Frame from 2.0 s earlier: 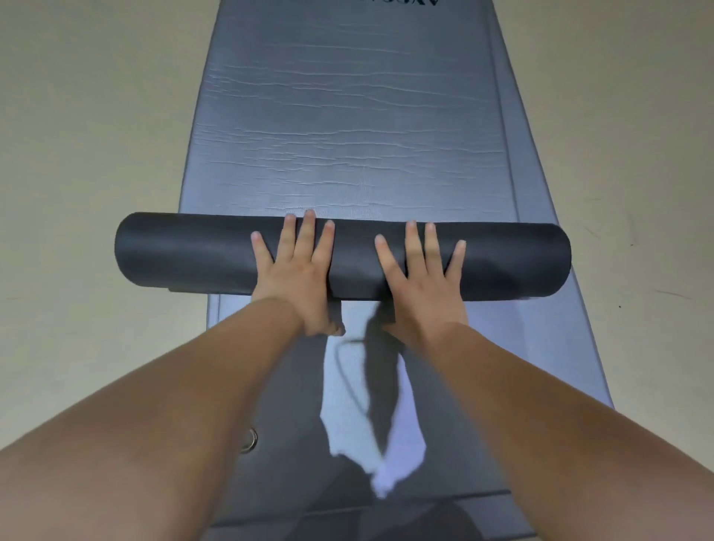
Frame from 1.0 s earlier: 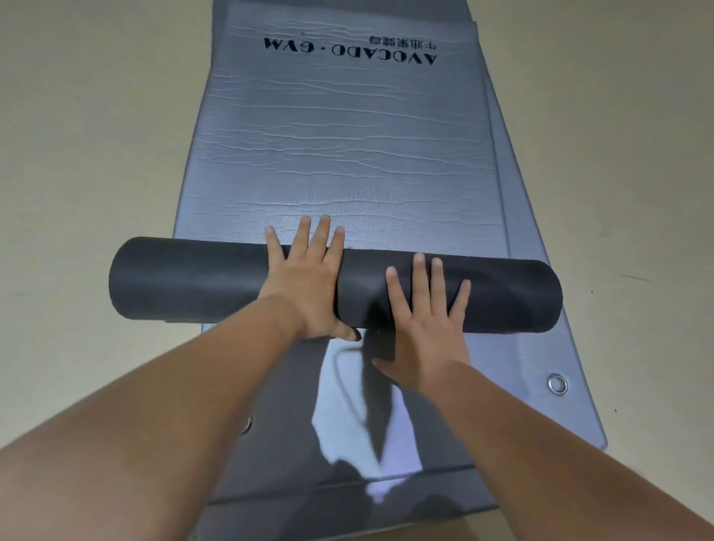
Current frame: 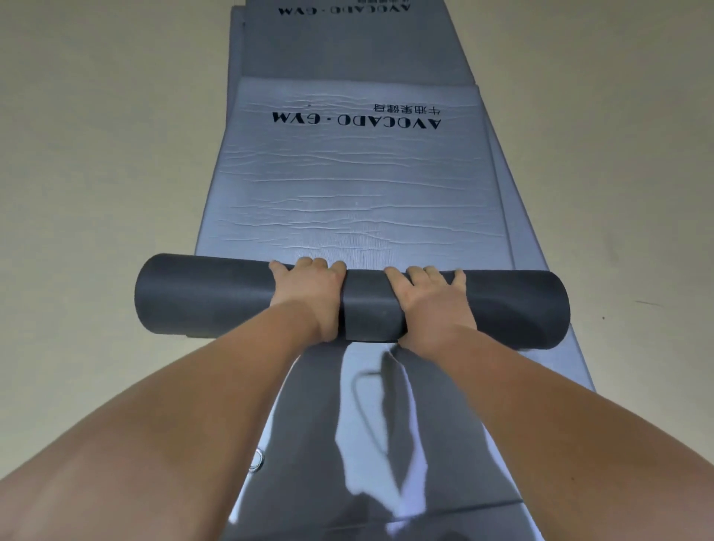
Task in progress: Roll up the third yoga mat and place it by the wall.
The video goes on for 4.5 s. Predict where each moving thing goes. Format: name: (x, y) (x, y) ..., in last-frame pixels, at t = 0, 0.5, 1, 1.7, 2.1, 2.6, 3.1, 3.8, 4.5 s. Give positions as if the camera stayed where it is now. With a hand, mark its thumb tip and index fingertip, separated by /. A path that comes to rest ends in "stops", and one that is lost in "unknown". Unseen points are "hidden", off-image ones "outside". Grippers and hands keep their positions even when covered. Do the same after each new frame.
grey yoga mat with black underside: (359, 299) (359, 344) (360, 295) (366, 259) (370, 371) (369, 338) (374, 286) (369, 348) (369, 323)
left hand: (322, 327)/(332, 285) (339, 386)/(342, 293) (360, 357)/(332, 255) (327, 287)/(349, 219) (325, 404)/(357, 331) (364, 429)/(351, 308) (370, 350)/(363, 246) (317, 367)/(357, 303) (362, 385)/(356, 276)
right hand: (405, 333)/(389, 265) (368, 428)/(398, 325) (380, 395)/(397, 303) (404, 294)/(392, 218) (410, 411)/(401, 320) (375, 375)/(410, 280) (393, 343)/(414, 245) (402, 397)/(403, 310) (375, 386)/(406, 285)

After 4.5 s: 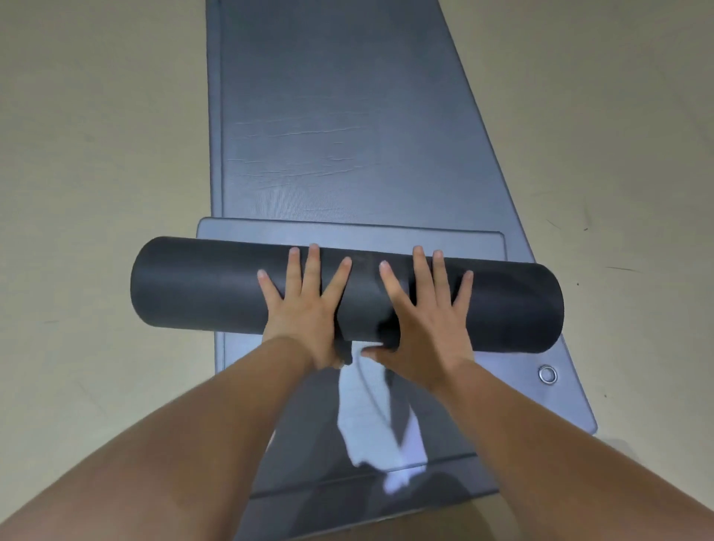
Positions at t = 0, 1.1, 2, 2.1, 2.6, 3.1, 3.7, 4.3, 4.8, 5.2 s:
grey yoga mat with black underside: (355, 296) (342, 292) (350, 278) (347, 268) outside hidden hidden outside outside outside
left hand: (351, 353)/(340, 253) (310, 291)/(346, 236) (351, 278)/(308, 250) (347, 261)/(289, 229) unknown
right hand: (362, 352)/(387, 259) (343, 318)/(355, 237) (347, 298)/(365, 231) (338, 283)/(367, 212) unknown

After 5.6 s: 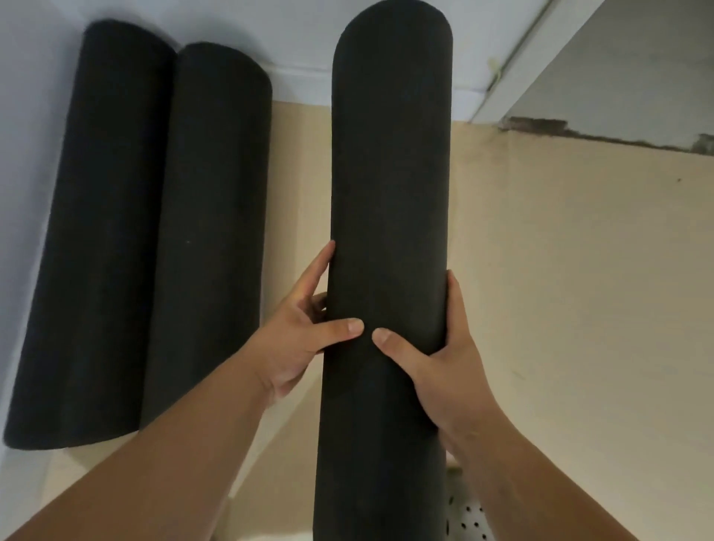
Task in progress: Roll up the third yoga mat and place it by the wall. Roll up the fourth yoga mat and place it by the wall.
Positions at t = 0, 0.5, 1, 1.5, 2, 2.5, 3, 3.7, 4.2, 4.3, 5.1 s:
grey yoga mat with black underside: (386, 284) (351, 264) (317, 243) (316, 248) (312, 265) (312, 265) (312, 265) hidden hidden hidden hidden
left hand: (366, 327)/(338, 244) (311, 296)/(299, 240) (290, 269)/(299, 238) (303, 275)/(309, 227) unknown
right hand: (373, 332)/(442, 267) (311, 300)/(380, 262) (275, 285)/(335, 227) (284, 289)/(339, 218) unknown

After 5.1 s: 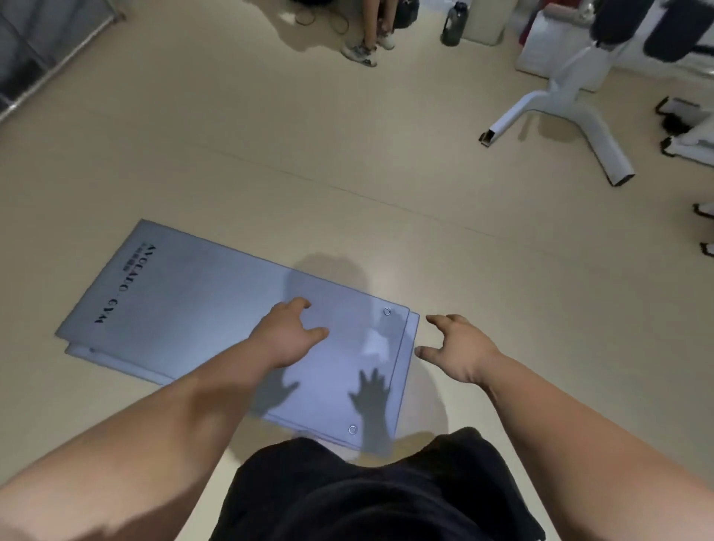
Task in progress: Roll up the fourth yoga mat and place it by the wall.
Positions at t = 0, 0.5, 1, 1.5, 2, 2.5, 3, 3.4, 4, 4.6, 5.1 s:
grey yoga mat with black underside: (240, 318) (240, 318) (240, 318) (240, 318) (265, 333) (263, 333) (262, 333) (265, 336) (267, 336) stops
left hand: (326, 326)/(307, 299) (352, 319)/(321, 322) (372, 379)/(352, 386) (370, 383)/(352, 386) (393, 396)/(370, 390) (364, 383)/(366, 387) (363, 386)/(365, 384) (366, 387)/(362, 381) (371, 385)/(360, 374) (368, 385)/(369, 381) (373, 388)/(358, 378)
right hand: (416, 346)/(430, 313) (402, 274)/(388, 255) (385, 345)/(370, 332) (374, 368)/(357, 352) (395, 365)/(372, 360) (371, 357)/(381, 353) (381, 360)/(373, 358) (386, 361)/(368, 357) (378, 358)/(373, 356) (379, 366)/(379, 358) (357, 360)/(352, 353)

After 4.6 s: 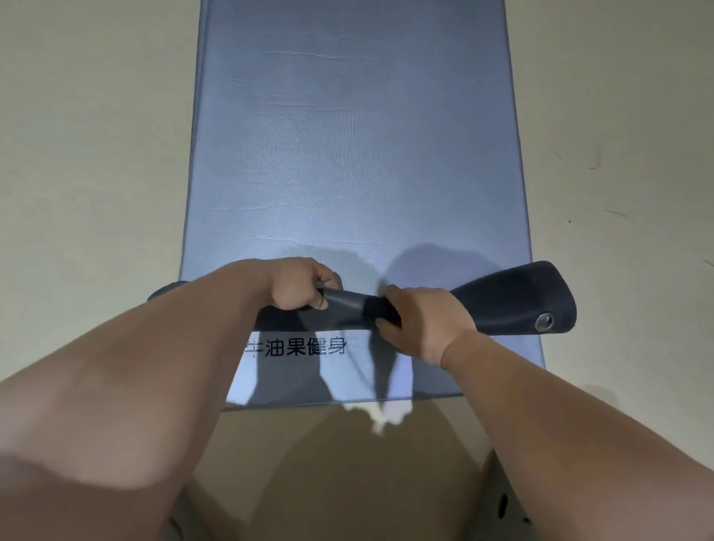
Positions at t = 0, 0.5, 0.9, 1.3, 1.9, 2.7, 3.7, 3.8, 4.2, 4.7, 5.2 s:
grey yoga mat with black underside: (355, 123) (361, 127) (358, 132) (355, 134) (354, 135) (357, 137) (357, 173) (359, 179) (356, 161) (359, 164) (369, 239)
left hand: (319, 307)/(330, 307) (320, 324)/(331, 281) (340, 301)/(347, 254) (338, 358)/(344, 295) (359, 301)/(343, 217) (356, 248)/(342, 164) (369, 266)/(343, 173) (369, 249)/(343, 157) (349, 236)/(337, 138) (323, 189)/(342, 139) (345, 270)/(353, 235)
right hand: (378, 320)/(397, 316) (373, 263)/(385, 248) (405, 305)/(390, 256) (396, 297)/(377, 288) (382, 288)/(387, 232) (400, 234)/(380, 172) (377, 279)/(390, 209) (375, 269)/(389, 187) (370, 234)/(384, 138) (396, 197)/(377, 131) (384, 315)/(396, 224)

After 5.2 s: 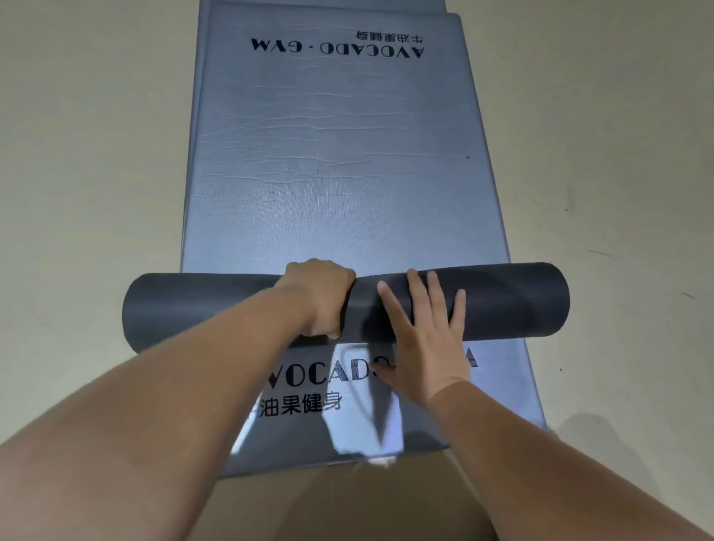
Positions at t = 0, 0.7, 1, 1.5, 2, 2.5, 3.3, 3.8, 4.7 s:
grey yoga mat with black underside: (359, 296) (354, 267) (357, 238) (350, 209) (345, 256) (346, 304) (346, 237) (346, 206) (337, 305)
left hand: (337, 328)/(344, 292) (353, 328)/(328, 242) (359, 298)/(338, 218) (320, 235)/(335, 166) (321, 280)/(331, 219) (323, 345)/(334, 273) (355, 284)/(326, 185) (313, 231)/(327, 166) (308, 338)/(328, 258)
right hand: (378, 369)/(385, 281) (357, 336)/(378, 258) (352, 296)/(374, 204) (385, 239)/(365, 166) (380, 287)/(356, 217) (369, 370)/(378, 284) (358, 310)/(377, 210) (370, 245)/(364, 160) (374, 343)/(369, 284)

